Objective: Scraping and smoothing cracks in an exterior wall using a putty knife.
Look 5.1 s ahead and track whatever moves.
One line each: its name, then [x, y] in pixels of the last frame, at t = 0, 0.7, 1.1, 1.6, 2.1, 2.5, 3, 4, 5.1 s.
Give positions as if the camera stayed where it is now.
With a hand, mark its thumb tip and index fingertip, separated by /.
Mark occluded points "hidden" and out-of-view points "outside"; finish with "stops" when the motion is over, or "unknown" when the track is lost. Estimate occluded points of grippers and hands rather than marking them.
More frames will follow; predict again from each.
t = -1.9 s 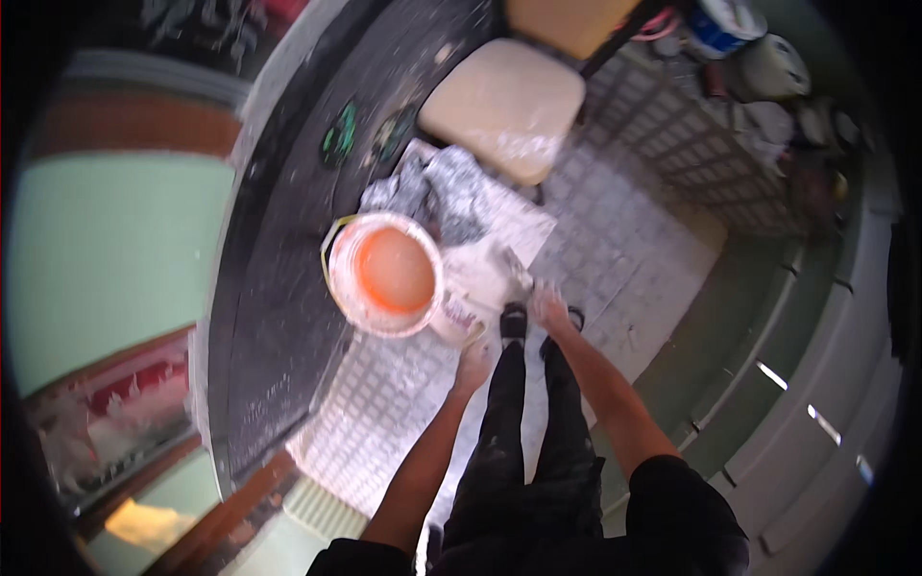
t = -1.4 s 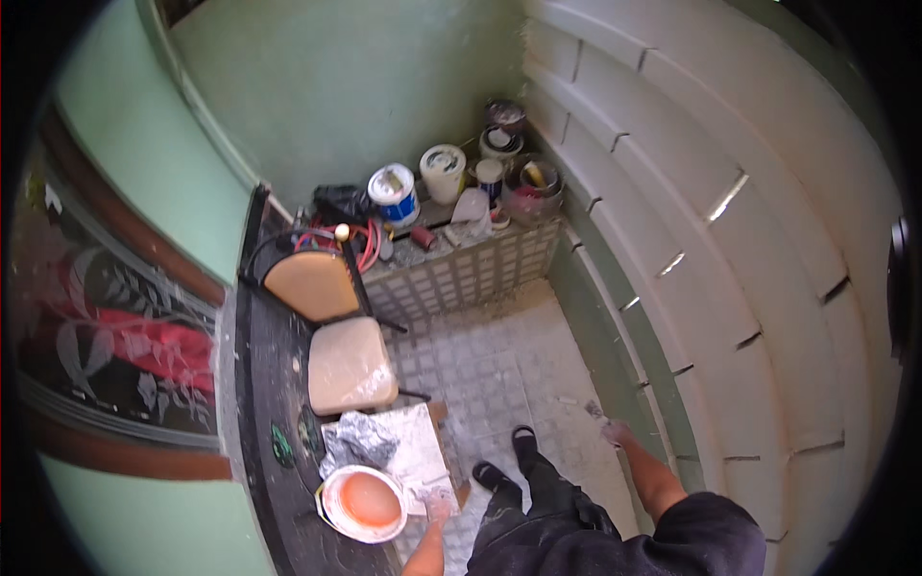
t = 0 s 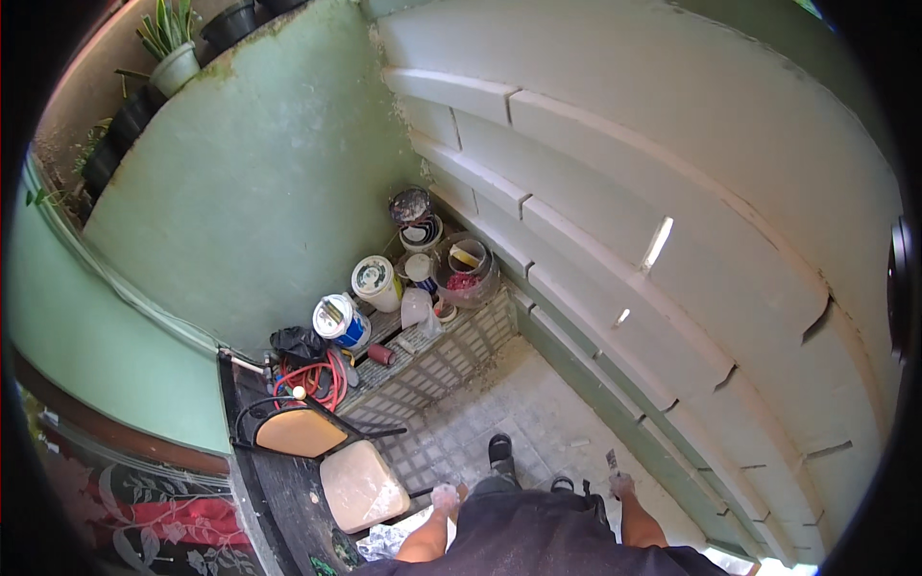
putty knife with black handle: [614, 471] [579, 402] [539, 255] [513, 194] [505, 182] [500, 182] [499, 180] [498, 174] [505, 173]
left hand: [453, 490]/[453, 493] [469, 388]/[472, 387] [508, 255]/[513, 252] [509, 173]/[508, 160] [516, 152]/[524, 153] [515, 151]/[523, 153] [516, 148]/[524, 152] [516, 143]/[524, 149] [522, 141]/[531, 145]
right hand: [611, 475]/[617, 473] [575, 406]/[576, 410] [534, 266]/[533, 260] [507, 197]/[516, 181] [498, 171]/[507, 162] [492, 166]/[503, 156] [487, 162]/[495, 154] [489, 158]/[497, 149] [494, 157]/[505, 149]

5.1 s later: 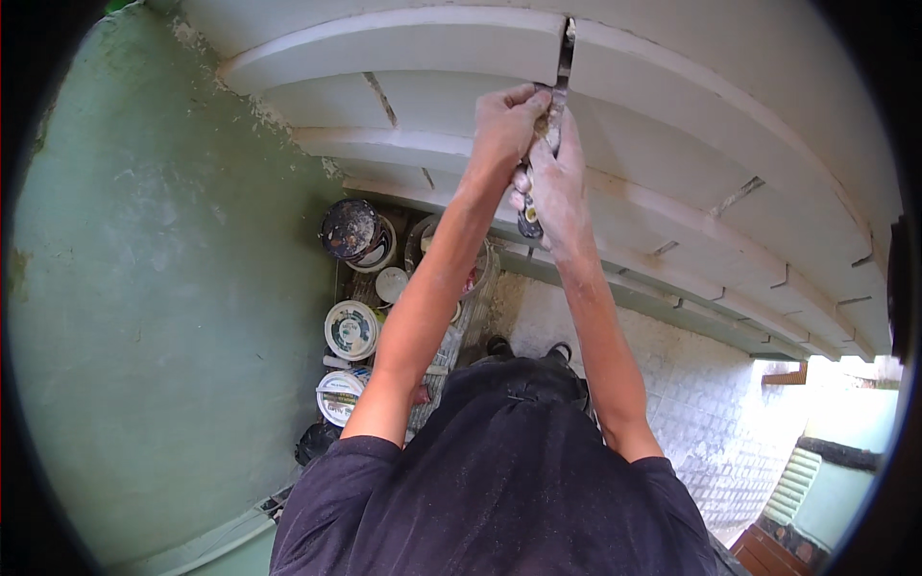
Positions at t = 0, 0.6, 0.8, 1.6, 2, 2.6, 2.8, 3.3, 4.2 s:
putty knife with black handle: [545, 156] [572, 179] [570, 174] [573, 128] [560, 120] [564, 108] [572, 110] [609, 226] hidden
left hand: [546, 94]/[553, 95] [550, 129]/[546, 113] [568, 134]/[561, 105] [598, 94]/[587, 72] [587, 74]/[589, 78] [586, 80]/[574, 62] [598, 88]/[583, 60] [594, 229]/[590, 202] [465, 353]/[463, 347]
right hand: [532, 139]/[532, 117] [563, 183]/[569, 142] [570, 165]/[572, 129] [571, 107]/[561, 81] [562, 91]/[550, 70] [572, 77]/[549, 65] [576, 87]/[552, 73] [603, 262]/[619, 213] [581, 441]/[581, 443]

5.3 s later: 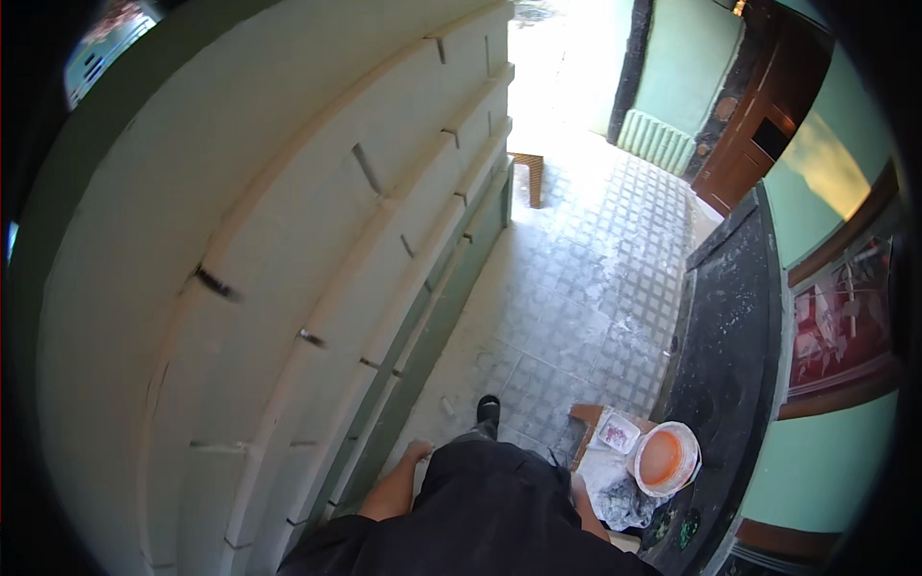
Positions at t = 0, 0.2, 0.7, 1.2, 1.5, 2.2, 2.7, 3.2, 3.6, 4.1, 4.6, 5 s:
putty knife with black handle: hidden [580, 457] [597, 422] [640, 371] [635, 356] [623, 248] [605, 210] [560, 193] [498, 130] [475, 78] [465, 67] [467, 65]
left hand: [434, 450]/[430, 452] [441, 409]/[439, 411] [467, 378]/[465, 383] [501, 346]/[500, 349] [499, 341]/[499, 347] [515, 254]/[515, 258] [548, 312]/[546, 318] [520, 264]/[515, 270] [488, 132]/[465, 136] [471, 64]/[443, 67] [464, 50]/[443, 56] [462, 49]/[463, 57]
right hand: [563, 473]/[562, 478] [576, 444]/[577, 445] [592, 410]/[594, 412] [635, 359]/[637, 360] [627, 345]/[628, 346] [617, 251]/[620, 253] [601, 214]/[601, 216] [556, 196]/[558, 198] [504, 131]/[484, 132] [477, 68]/[453, 71] [464, 57]/[445, 62] [462, 57]/[446, 63]

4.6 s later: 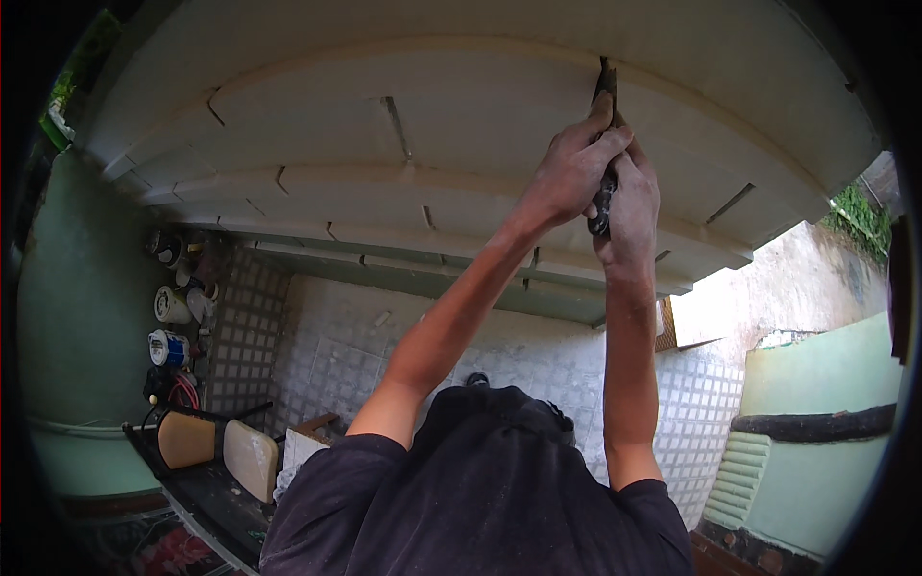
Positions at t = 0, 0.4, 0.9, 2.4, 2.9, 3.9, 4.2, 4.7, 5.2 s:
putty knife with black handle: [608, 156] [615, 157] [618, 149] [602, 134] [602, 149] [606, 143] [609, 148] [606, 151] [603, 159]
left hand: [622, 129]/[617, 114] [626, 127]/[628, 142] [630, 127]/[630, 140] [619, 107]/[628, 117] [607, 128]/[618, 131] [614, 121]/[614, 125] [619, 121]/[622, 133] [620, 122]/[622, 141] [612, 130]/[616, 140]
right hand: [618, 141]/[598, 120] [622, 139]/[597, 123] [625, 136]/[602, 123] [610, 121]/[606, 94] [610, 141]/[600, 103] [617, 138]/[596, 99] [620, 138]/[596, 99] [614, 137]/[590, 102] [612, 148]/[596, 108]

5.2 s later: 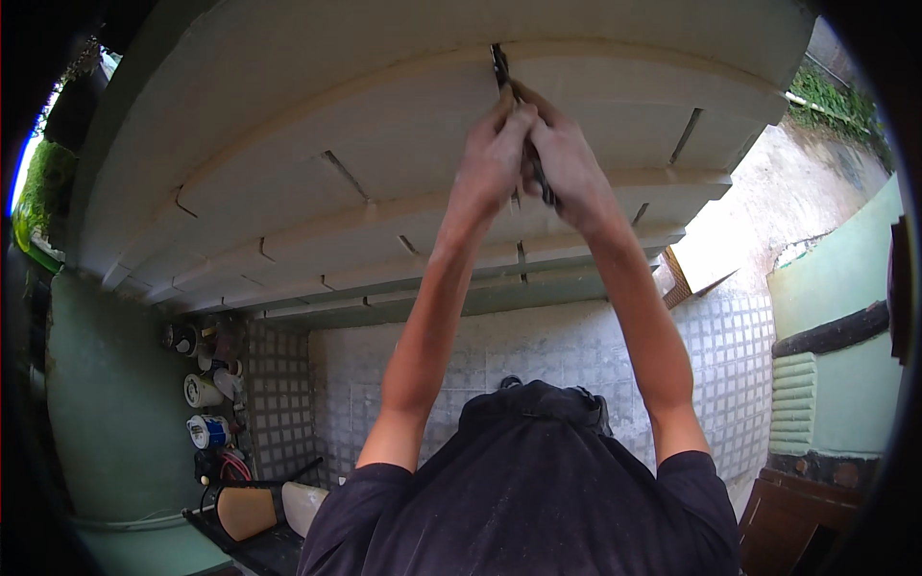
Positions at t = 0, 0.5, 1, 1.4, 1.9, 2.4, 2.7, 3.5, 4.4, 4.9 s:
putty knife with black handle: [527, 141] [519, 162] [524, 156] [522, 169] [520, 171] [531, 174] [527, 160] [523, 169] [519, 146] [518, 139]
left hand: [523, 111]/[535, 118] [516, 150]/[501, 123] [518, 132]/[528, 134] [515, 143]/[510, 123] [516, 148]/[501, 121] [531, 162]/[514, 131] [521, 155]/[512, 128] [517, 162]/[503, 130] [542, 168]/[506, 123] [547, 166]/[510, 116]
right hand: [529, 128]/[507, 95] [519, 157]/[511, 125] [526, 143]/[511, 107] [528, 163]/[508, 129] [525, 166]/[509, 130] [532, 168]/[529, 136] [529, 159]/[527, 125] [525, 170]/[519, 133] [508, 157]/[514, 108] [513, 141]/[514, 103]

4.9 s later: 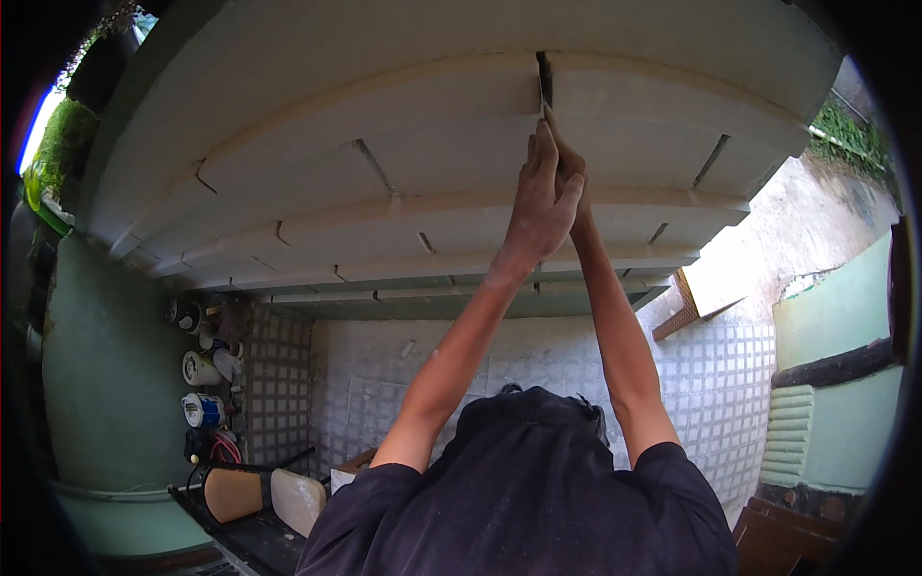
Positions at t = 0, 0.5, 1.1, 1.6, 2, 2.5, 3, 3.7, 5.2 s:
putty knife with black handle: [549, 147] [549, 138] [551, 136] [548, 128] [553, 129] [580, 145] [572, 126] [567, 129] [553, 74]
left hand: [575, 176]/[542, 124] [576, 184]/[542, 131] [581, 181]/[545, 126] [583, 179]/[544, 124] [588, 188]/[545, 129] [620, 145]/[560, 91] [585, 125]/[554, 96] [573, 107]/[558, 93] [538, 86]/[576, 99]
right hand: [543, 149]/[548, 111] [542, 148]/[545, 117] [544, 141]/[546, 110] [544, 136]/[546, 104] [551, 143]/[553, 103] [570, 129]/[552, 117] [555, 127]/[547, 106] [548, 114]/[544, 100] [562, 119]/[572, 114]

